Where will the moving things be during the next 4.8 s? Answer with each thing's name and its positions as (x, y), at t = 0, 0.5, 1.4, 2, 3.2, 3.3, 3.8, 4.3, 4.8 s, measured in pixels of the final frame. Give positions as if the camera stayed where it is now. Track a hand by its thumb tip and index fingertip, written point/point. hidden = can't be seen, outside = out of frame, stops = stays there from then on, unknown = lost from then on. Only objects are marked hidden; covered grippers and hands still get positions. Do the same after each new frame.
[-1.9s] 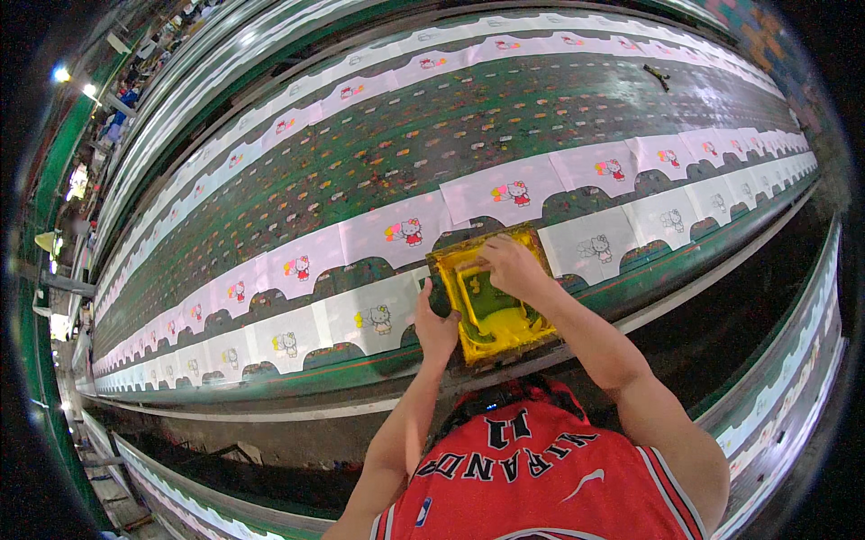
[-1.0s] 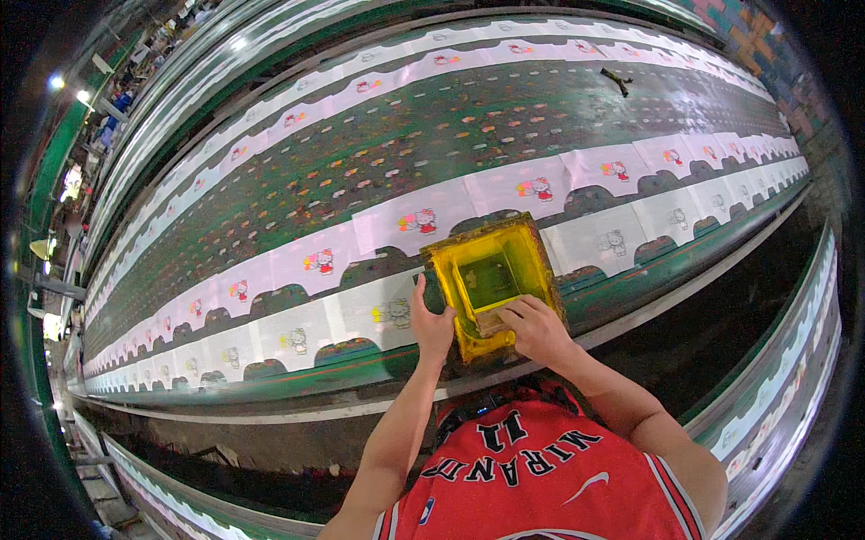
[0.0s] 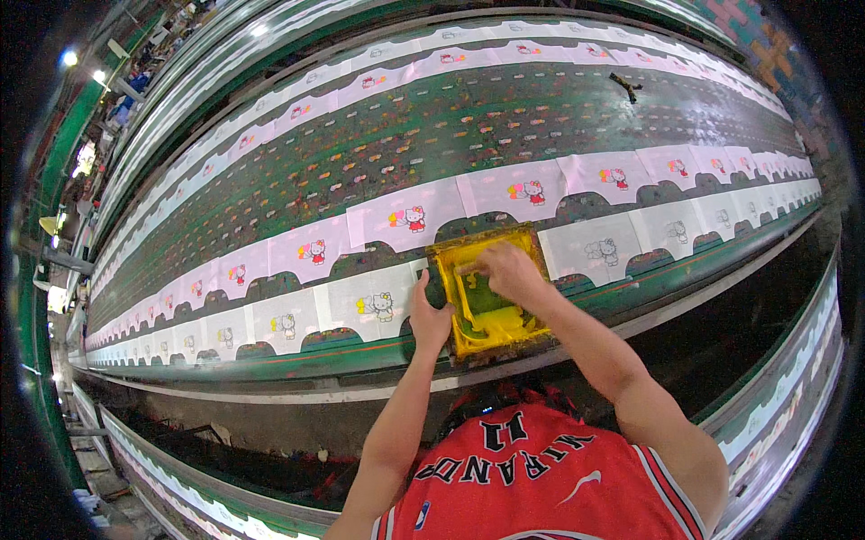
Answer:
yellow-inked screen printing frame: (492, 293) (493, 292) (598, 265) (596, 264) (671, 241) (670, 243) (668, 243) (669, 243) (694, 229)
wooden squeegee: (481, 266) (495, 323) (613, 287) (596, 248) (687, 261) (687, 262) (690, 270) (675, 235) (710, 248)
left hand: (449, 305)/(424, 271) (448, 305)/(424, 270) (562, 275)/(538, 241) (560, 277)/(537, 243) (646, 252)/(627, 223) (646, 253)/(628, 224) (645, 254)/(628, 224) (646, 255)/(628, 225) (676, 242)/(660, 213)
right hand: (493, 275)/(482, 264) (511, 334)/(499, 319) (623, 296)/(617, 282) (607, 258)/(599, 248) (693, 269)/(687, 257) (693, 271)/(688, 257) (697, 278)/(691, 264) (683, 243)/(678, 234) (716, 255)/(712, 244)

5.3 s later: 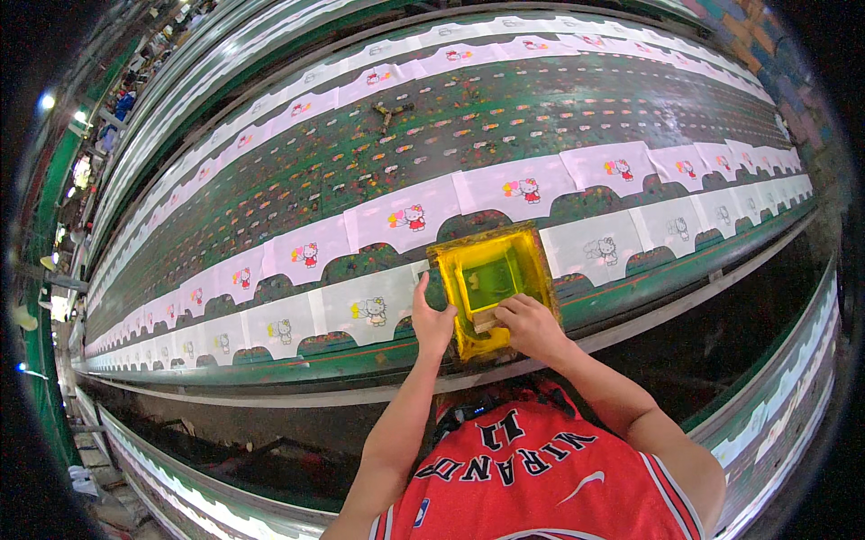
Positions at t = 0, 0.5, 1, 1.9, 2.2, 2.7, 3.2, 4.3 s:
yellow-inked screen printing frame: (493, 290) (493, 293) (493, 291) (552, 271) (597, 262) (597, 263) (597, 264) (674, 238)
wooden squeegee: (495, 317) (495, 321) (490, 301) (561, 299) (613, 284) (617, 297) (596, 253) (687, 258)
left hand: (451, 306)/(425, 273) (449, 307)/(425, 275) (451, 307)/(427, 275) (509, 292)/(483, 259) (561, 277)/(536, 246) (563, 276)/(538, 245) (565, 279)/(540, 246) (652, 249)/(631, 219)
right hand: (509, 327)/(499, 315) (508, 332)/(497, 316) (503, 313)/(492, 299) (574, 310)/(567, 298) (622, 294)/(617, 281) (629, 309)/(621, 293) (609, 264)/(600, 255) (694, 264)/(690, 256)

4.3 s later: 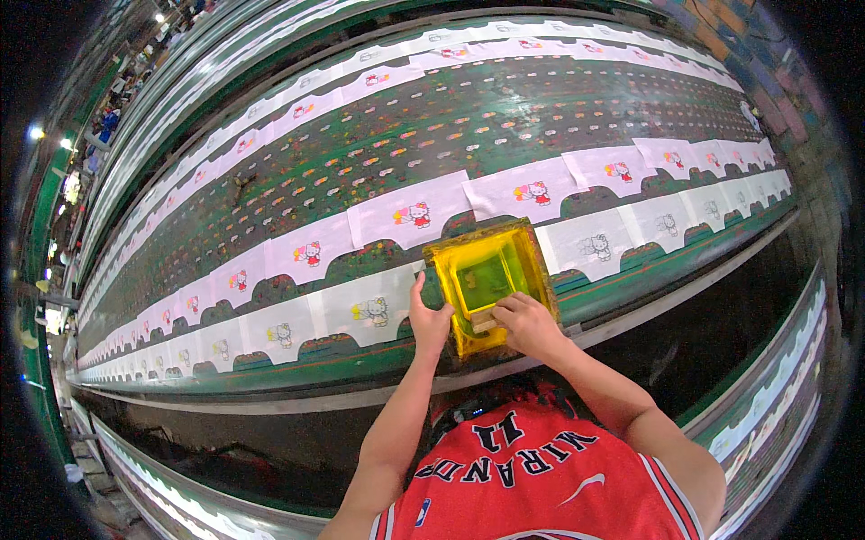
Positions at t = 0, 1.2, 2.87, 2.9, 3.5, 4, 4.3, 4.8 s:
yellow-inked screen printing frame: (491, 289) (495, 291) (591, 264) (591, 264) (591, 261) (628, 244) (662, 235) (657, 238)
wooden squeegee: (492, 319) (492, 303) (612, 298) (612, 299) (594, 260) (644, 265) (676, 251) (678, 254)
left hand: (448, 306)/(421, 273) (454, 307)/(428, 276) (556, 278)/(533, 248) (556, 278)/(533, 248) (556, 274)/(534, 245) (599, 257)/(578, 226) (637, 245)/(619, 215) (633, 247)/(617, 217)
right hand: (504, 326)/(496, 316) (503, 311)/(495, 300) (624, 305)/(614, 290) (624, 307)/(614, 293) (605, 265)/(598, 255) (656, 273)/(650, 260) (684, 258)/(680, 247) (687, 261)/(680, 248)

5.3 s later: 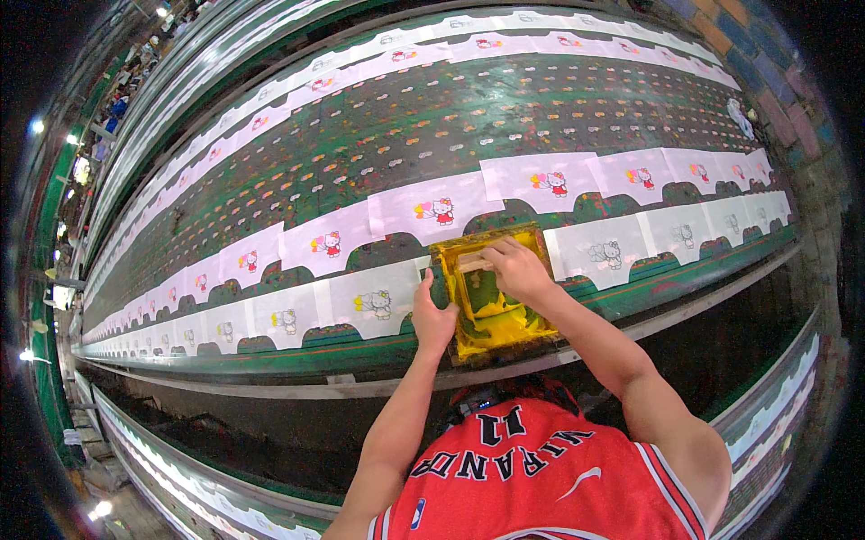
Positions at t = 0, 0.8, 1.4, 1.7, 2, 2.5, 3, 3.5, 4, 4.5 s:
yellow-inked screen printing frame: (496, 293) (495, 293) (493, 292) (505, 286) (582, 265) (596, 266) (598, 268) (601, 265) (667, 244) (672, 246)
wooden squeegee: (480, 261) (488, 285) (497, 307) (514, 318) (596, 286) (617, 289) (609, 274) (613, 298) (681, 262) (693, 264)
left hand: (450, 303)/(427, 270) (453, 299)/(427, 272) (453, 304)/(426, 271) (462, 300)/(437, 264) (542, 280)/(517, 246) (561, 278)/(538, 245) (562, 280)/(541, 246) (563, 280)/(542, 246) (639, 256)/(622, 224) (648, 256)/(633, 226)
right hand: (497, 269)/(487, 258) (495, 292)/(496, 285) (509, 312)/(502, 304) (533, 324)/(525, 312) (608, 294)/(603, 283) (630, 297)/(624, 285) (621, 283)/(615, 269) (625, 302)/(618, 290) (690, 272)/(685, 259) (701, 273)/(698, 261)

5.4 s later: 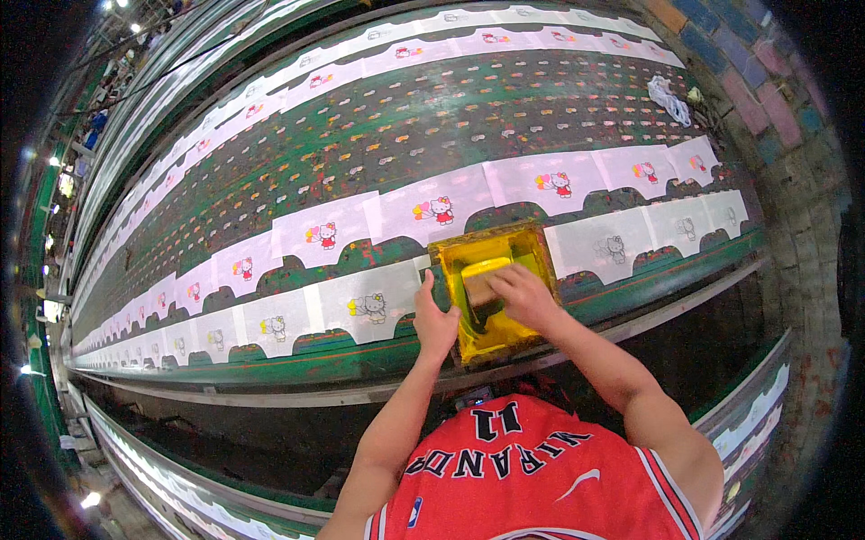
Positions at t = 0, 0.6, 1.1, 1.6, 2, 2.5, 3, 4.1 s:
yellow-inked screen printing frame: (495, 293) (498, 288) (592, 258) (603, 260) (604, 262) (604, 263) (653, 241) (677, 239)
wooden squeegee: (488, 283) (502, 321) (605, 285) (618, 287) (617, 288) (615, 283) (669, 263) (691, 261)
left hand: (454, 307)/(427, 272) (452, 304)/(426, 271) (553, 275)/(528, 241) (568, 273)/(545, 242) (567, 274)/(546, 240) (569, 275)/(548, 241) (623, 254)/(607, 221) (655, 249)/(638, 221)
right hand: (504, 294)/(495, 283) (520, 329)/(510, 318) (617, 299)/(610, 282) (630, 300)/(623, 283) (628, 298)/(622, 280) (628, 291)/(620, 275) (679, 274)/(674, 259) (698, 271)/(695, 254)

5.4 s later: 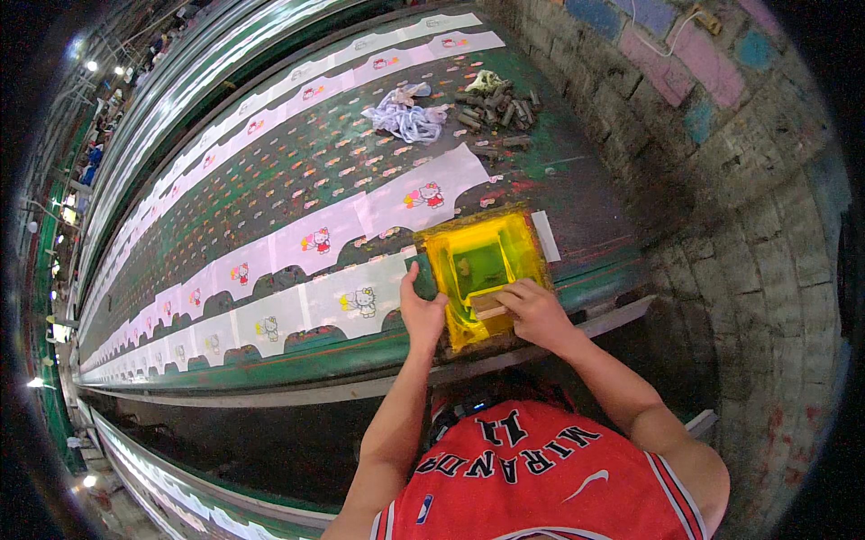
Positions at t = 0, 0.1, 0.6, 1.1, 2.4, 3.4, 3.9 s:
yellow-inked screen printing frame: (485, 278) (485, 279) (490, 274) (493, 278) (548, 252) (664, 188) (614, 109)
wooden squeegee: (493, 302) (495, 307) (498, 303) (504, 326) (570, 308) (684, 235) (642, 141)
left hand: (441, 295)/(414, 266) (441, 294)/(416, 266) (444, 292)/(418, 264) (447, 293)/(420, 263) (505, 273)/(464, 239) (641, 197)/(614, 167) (593, 117)/(561, 98)
right hand: (516, 317)/(499, 299) (517, 320)/(501, 301) (517, 318)/(502, 299) (527, 339)/(509, 318) (621, 258)/(620, 244) (698, 203)/(693, 196) (648, 111)/(644, 111)

